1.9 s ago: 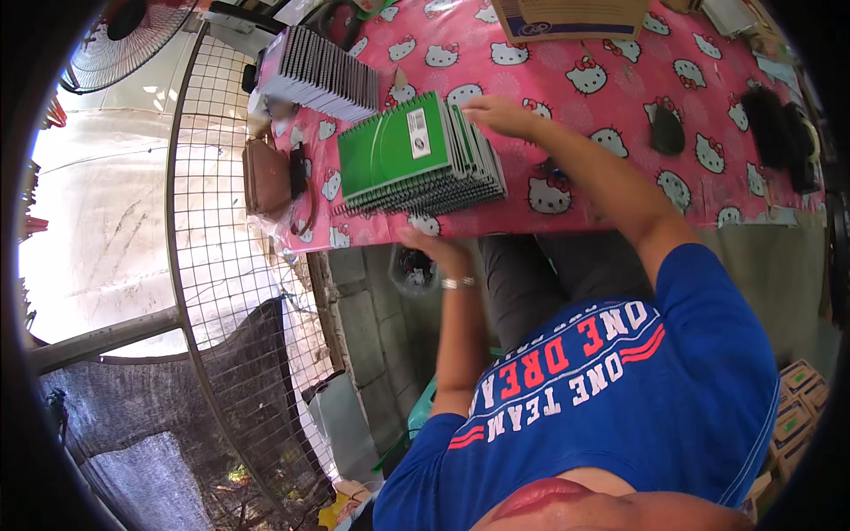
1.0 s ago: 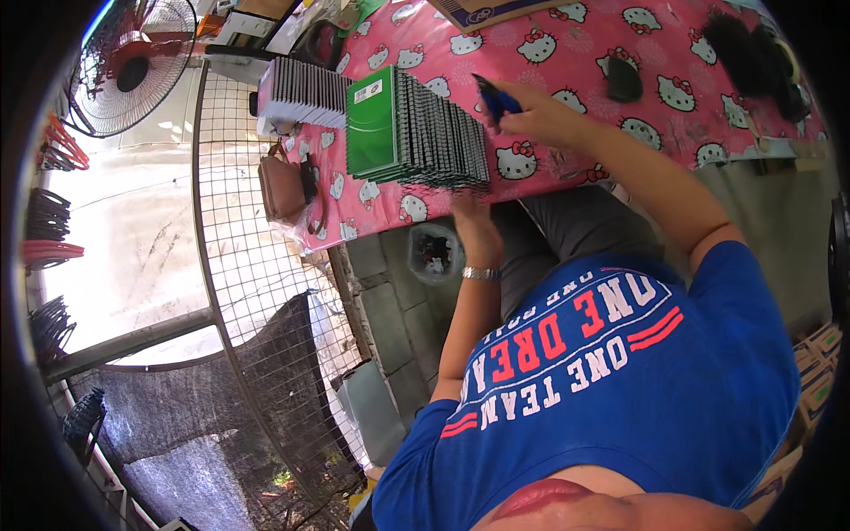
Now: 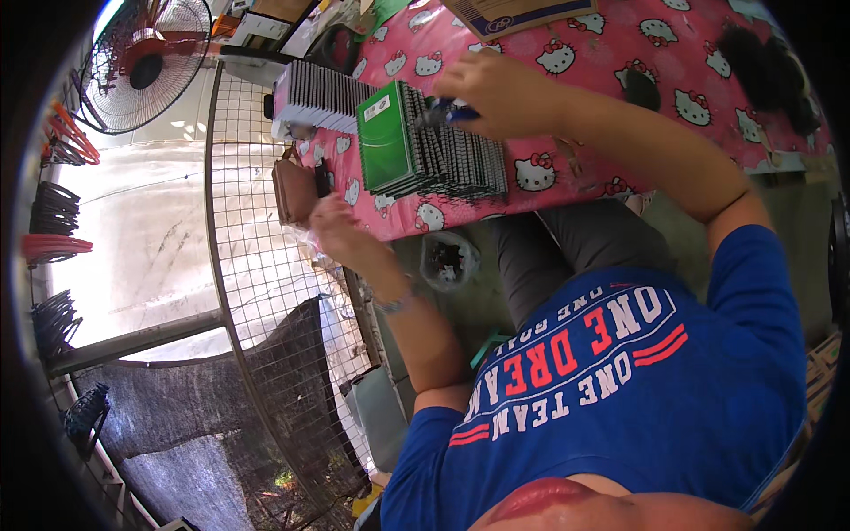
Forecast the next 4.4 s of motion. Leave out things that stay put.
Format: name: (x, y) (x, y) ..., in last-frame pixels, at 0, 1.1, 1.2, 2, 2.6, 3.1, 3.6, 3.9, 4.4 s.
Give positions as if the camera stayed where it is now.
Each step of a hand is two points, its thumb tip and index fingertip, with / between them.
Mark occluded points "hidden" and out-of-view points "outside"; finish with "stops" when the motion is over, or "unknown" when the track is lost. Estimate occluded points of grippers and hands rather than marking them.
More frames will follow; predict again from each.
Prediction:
blue-handled cutting pliers: (452, 113) (446, 158) (445, 157) (445, 164) (457, 162) (461, 158) (470, 162) (466, 170) (472, 164)
left hand: (335, 195)/(355, 182) (434, 186)/(426, 187) (428, 185)/(423, 186) (423, 190)/(427, 190) (433, 193)/(432, 194) (437, 194)/(437, 194) (443, 194)/(443, 197) (455, 190)/(456, 192) (454, 192)/(453, 192)
right hand: (460, 120)/(450, 100) (472, 139)/(439, 127) (470, 139)/(441, 127) (463, 139)/(455, 133) (479, 143)/(478, 137) (481, 140)/(479, 135) (482, 141)/(483, 135) (487, 150)/(492, 146) (492, 147)/(494, 142)

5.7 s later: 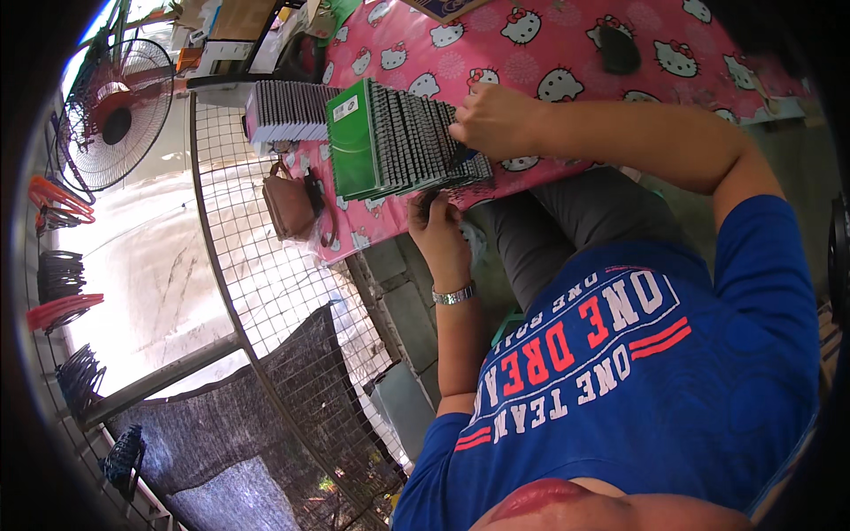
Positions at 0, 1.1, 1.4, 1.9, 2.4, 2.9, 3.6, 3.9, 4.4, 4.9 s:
blue-handled cutting pliers: (461, 157) (463, 167) (469, 162) (472, 167) (477, 166) (484, 162) (483, 170) (487, 163) (492, 167) (493, 170)
left hand: (446, 190)/(438, 194) (460, 187)/(443, 185) (455, 188)/(441, 187) (465, 186)/(447, 186) (470, 186)/(451, 187) (478, 182)/(444, 187) (483, 186)/(446, 190) (485, 183)/(450, 186) (490, 185)/(452, 187) (494, 185)/(449, 189)
right hand: (478, 138)/(480, 134) (475, 146)/(479, 142) (476, 140)/(479, 137) (480, 146)/(481, 140) (493, 149)/(496, 145) (498, 147)/(505, 143) (490, 150)/(491, 146) (496, 148)/(499, 142) (495, 150)/(499, 145) (501, 154)/(500, 149)

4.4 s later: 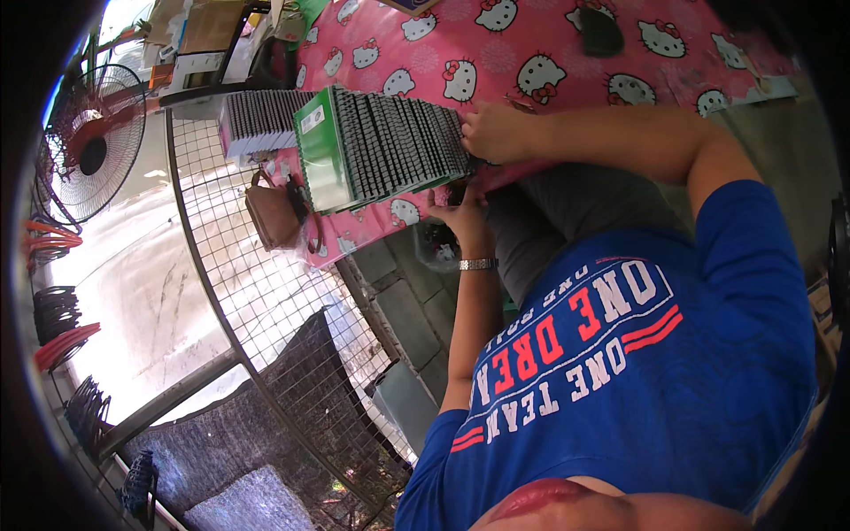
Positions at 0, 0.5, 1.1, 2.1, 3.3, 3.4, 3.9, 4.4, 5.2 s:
blue-handled cutting pliers: (474, 163) (475, 165) (482, 163) (483, 153) (507, 143) (496, 132) (408, 183) (409, 194) (419, 182)
left hand: (473, 182)/(435, 185) (478, 180)/(432, 188) (480, 180)/(434, 188) (485, 175)/(438, 178) (318, 258)/(313, 258) (269, 234)/(259, 230) (378, 152)/(348, 112) (377, 164)/(351, 115) (376, 164)/(347, 103)
right hand: (476, 145)/(480, 139) (482, 149)/(481, 143) (496, 153)/(499, 148) (488, 144)/(487, 136) (517, 151)/(501, 129) (503, 146)/(489, 120) (425, 202)/(391, 167) (418, 216)/(407, 198) (420, 196)/(408, 168)

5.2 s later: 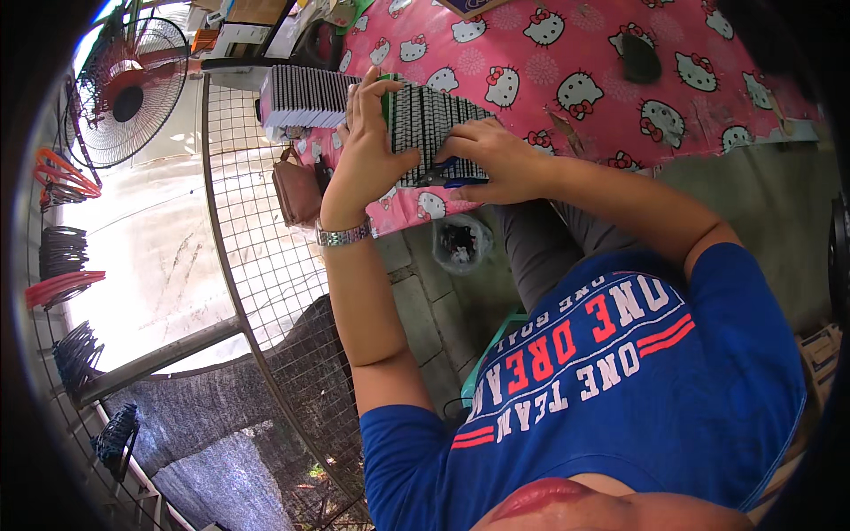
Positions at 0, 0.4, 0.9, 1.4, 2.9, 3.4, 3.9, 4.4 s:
blue-handled cutting pliers: (454, 174) (457, 172) (462, 168) (466, 169) (480, 164) (483, 163) (481, 167) (488, 164)
right hand: (454, 187)/(446, 159) (458, 197)/(447, 166) (467, 188)/(458, 163) (476, 187)/(460, 161) (480, 179)/(471, 156) (481, 172)/(473, 153) (491, 187)/(472, 161) (489, 180)/(479, 163)

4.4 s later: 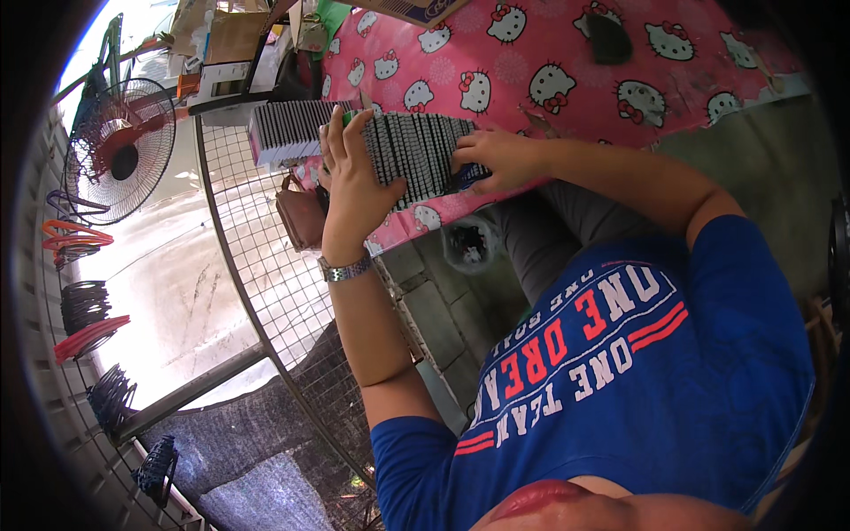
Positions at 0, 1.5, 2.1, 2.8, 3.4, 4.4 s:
blue-handled cutting pliers: (470, 174) (487, 179) (486, 172) (502, 178) (493, 171) (495, 168)
right hand: (473, 190)/(462, 174) (482, 192)/(476, 180) (495, 190)/(478, 171) (494, 191)/(488, 179) (496, 183)/(491, 169) (499, 181)/(489, 165)

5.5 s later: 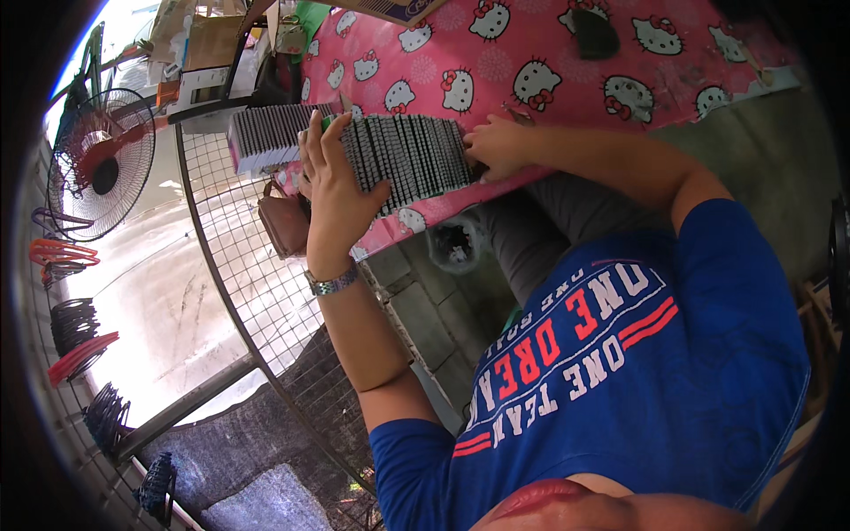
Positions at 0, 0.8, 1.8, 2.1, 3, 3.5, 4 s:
stack of green spiral notebooks: (388, 159) (388, 159) (363, 141) (324, 146) (300, 115) (304, 105) (299, 107)
blue-handled cutting pliers: (477, 169) hidden (486, 122) stops
left hand: (377, 184)/(347, 116) (363, 160)/(309, 120) (390, 185)/(397, 158) (357, 179)/(363, 154) (335, 142)/(337, 126) (331, 138)/(334, 121) (324, 130)/(332, 123)
right hand: (488, 183)/(481, 168) (491, 182)/(488, 167) (434, 143)/(427, 128) (392, 130)/(383, 128) (322, 86)/(329, 112) (325, 70)/(335, 93) (320, 72)/(337, 79)

